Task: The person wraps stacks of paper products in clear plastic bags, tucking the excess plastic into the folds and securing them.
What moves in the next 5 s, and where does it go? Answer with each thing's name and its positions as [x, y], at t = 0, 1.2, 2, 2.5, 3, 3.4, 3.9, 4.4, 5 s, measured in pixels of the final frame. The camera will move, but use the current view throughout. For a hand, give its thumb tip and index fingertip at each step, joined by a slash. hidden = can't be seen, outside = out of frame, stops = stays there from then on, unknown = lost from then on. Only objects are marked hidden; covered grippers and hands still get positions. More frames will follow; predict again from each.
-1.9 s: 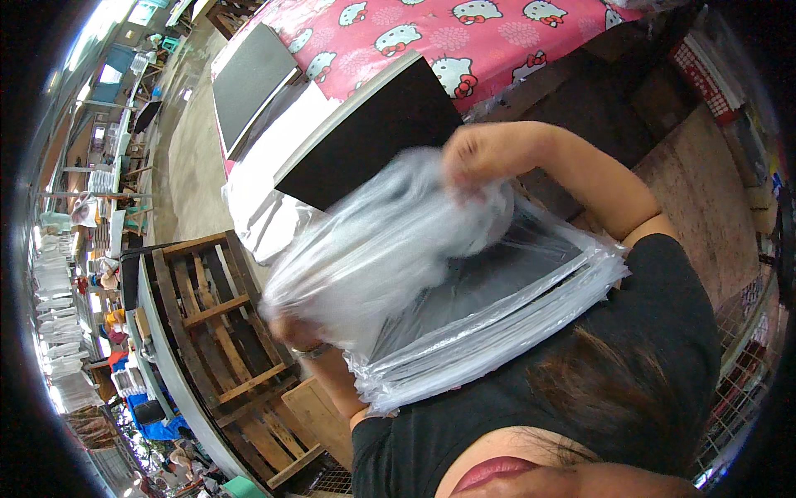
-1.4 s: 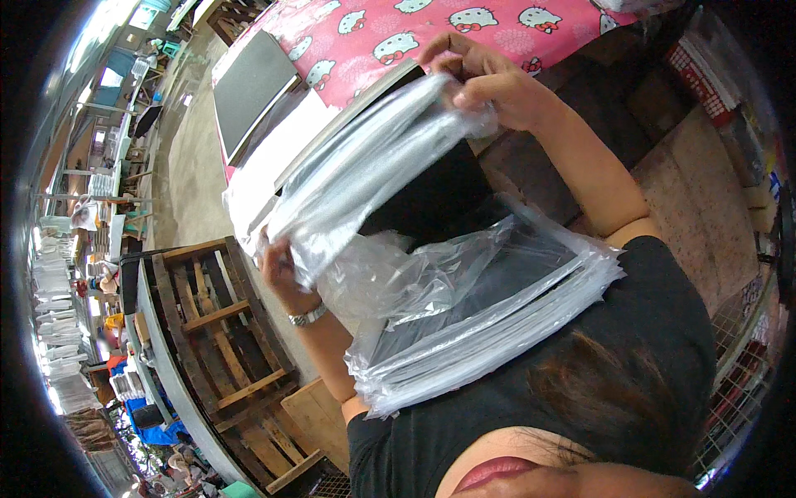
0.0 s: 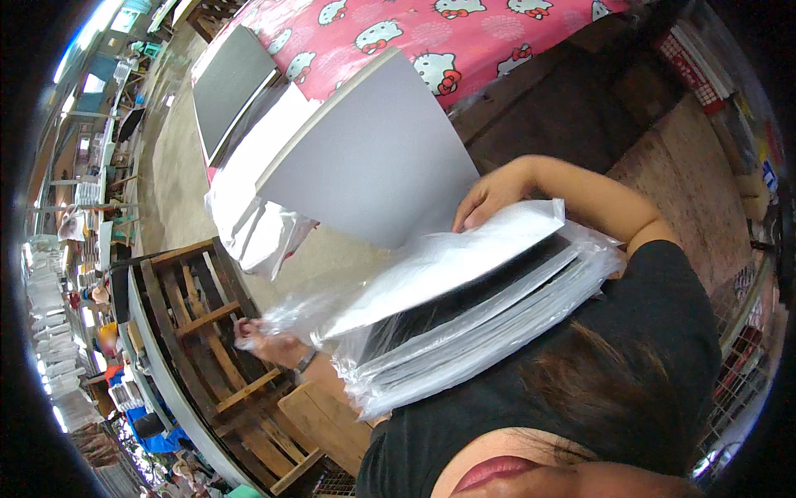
black and white board: [448, 268] [464, 278] [464, 278] [464, 278] [464, 278] [464, 278] hidden hidden hidden
clear plastic bag: [442, 268] [460, 284] [460, 284] [460, 284] [460, 284] [460, 284] hidden hidden hidden
black and white board: [371, 159] [371, 159] [371, 159] [371, 159] [384, 179] [417, 224] [461, 256] [450, 269] [450, 269]
clear plastic bag: [292, 317] [359, 233] [417, 201] [414, 197] [374, 172] [412, 228] [459, 258] [467, 275] [467, 275]
clear plastic bag: hidden hidden hidden hidden hidden hidden hidden [327, 228] [338, 207]
left hand: [246, 325]/[241, 320] [345, 232]/[320, 214] [370, 304]/[370, 275] [326, 296]/[318, 267] [298, 253]/[263, 220] [338, 274]/[343, 266] [329, 260]/[332, 249] [337, 249]/[292, 195] [344, 218]/[330, 201]
right hand: [471, 230]/[461, 235] [341, 191]/[347, 185] [453, 89]/[436, 107] [467, 95]/[433, 86] [458, 104]/[422, 75] [494, 159]/[467, 146] [482, 201]/[464, 204] [354, 198]/[313, 159] [314, 156]/[320, 161]

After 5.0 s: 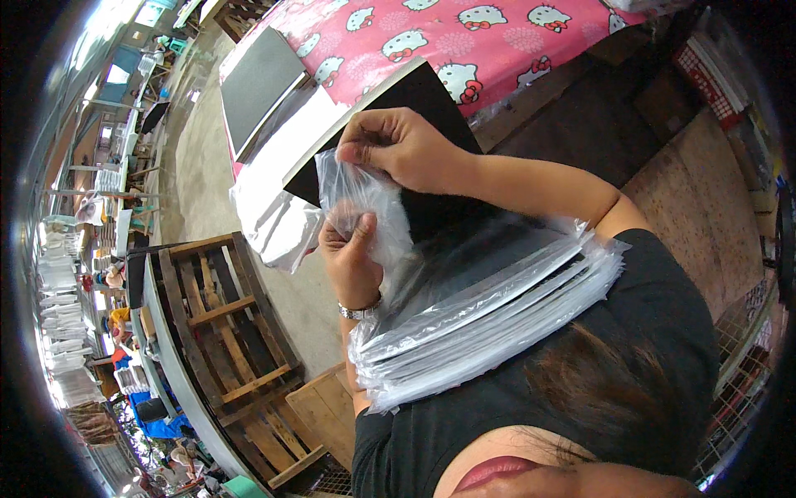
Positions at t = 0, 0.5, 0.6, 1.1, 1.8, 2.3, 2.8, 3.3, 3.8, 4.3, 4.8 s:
black and white board: [417, 106] [417, 106] [417, 106] [417, 106] [417, 106] [416, 195] [439, 234] [453, 263] [467, 274] stops
clear plastic bag: [363, 205] [381, 251] [376, 261] [449, 201] [404, 192] [410, 195] [435, 234] [449, 265] [465, 277] stops
clear plastic bag: hidden hidden hidden hidden hidden hidden hidden [297, 312] [378, 225] [367, 215] [366, 211]
left hand: [368, 217]/[355, 200] [350, 235]/[357, 227] [323, 250]/[326, 240] [386, 300]/[387, 275] [301, 272]/[309, 235] [313, 267]/[295, 239] [398, 276]/[402, 272] [266, 307]/[256, 300] [360, 230]/[328, 198] [345, 225]/[308, 197] [344, 226]/[315, 202]
right hand: [343, 156]/[348, 162] [378, 238]/[390, 240] [454, 281]/[452, 281] [467, 71]/[455, 101] [491, 83]/[444, 67] [492, 125]/[471, 98] [508, 189]/[501, 186] [484, 243]/[474, 236] [382, 180]/[380, 178] [360, 174]/[334, 145] [350, 142]/[358, 145]

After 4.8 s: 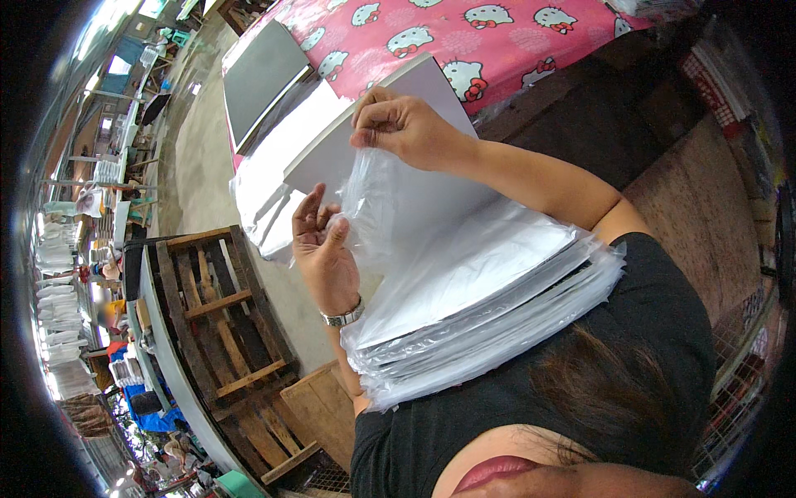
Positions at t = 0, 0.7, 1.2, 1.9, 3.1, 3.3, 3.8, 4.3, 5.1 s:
black and white board: [398, 174] [398, 174] [398, 174] [398, 174] [459, 253] [463, 263] stops
clear plastic bag: [367, 205] [363, 255] [440, 188] [415, 182] [459, 259] [463, 267] stops
bunch of plastic bags: [269, 177] [269, 177] [269, 177] [269, 177] [269, 177] [269, 177] [266, 190] [274, 184] [170, 334]
left hand: [345, 221]/[316, 196] [288, 286]/[296, 249] [350, 289]/[357, 269] [311, 254]/[309, 221] [372, 245]/[363, 244] [304, 238]/[292, 241] [299, 222]/[292, 218] [266, 202]/[274, 197] [377, 323]/[343, 297]
right hand: [353, 136]/[361, 139] [455, 204]/[439, 205] [491, 71]/[461, 65] [496, 91]/[440, 48] [507, 174]/[506, 166] [490, 186]/[484, 183] [468, 164]/[460, 156] [391, 81]/[386, 61] [363, 316]/[252, 287]

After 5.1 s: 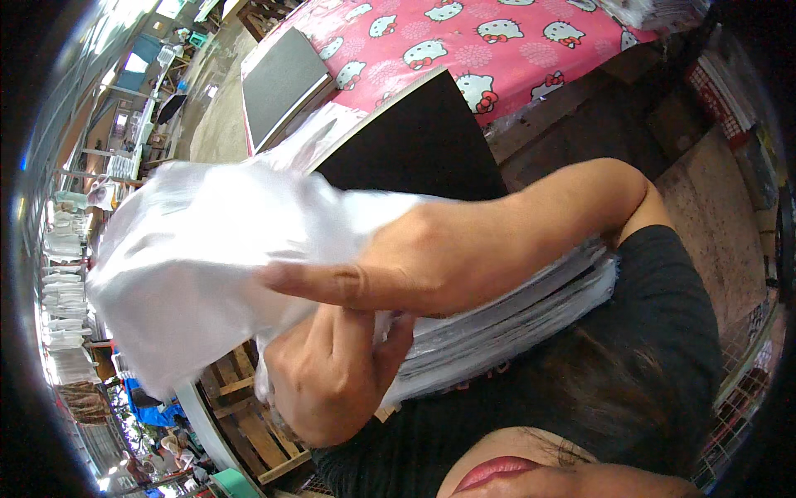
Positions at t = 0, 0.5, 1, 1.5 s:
bunch of plastic bags: [236, 255] [399, 211] [408, 199] [416, 195]
left hand: [390, 313]/[360, 286] [330, 227]/[323, 199] [349, 171]/[344, 168] [372, 176]/[365, 171]
right hand: [376, 306]/[277, 267] [386, 189]/[387, 197] [394, 149]/[395, 135] [396, 159]/[401, 156]

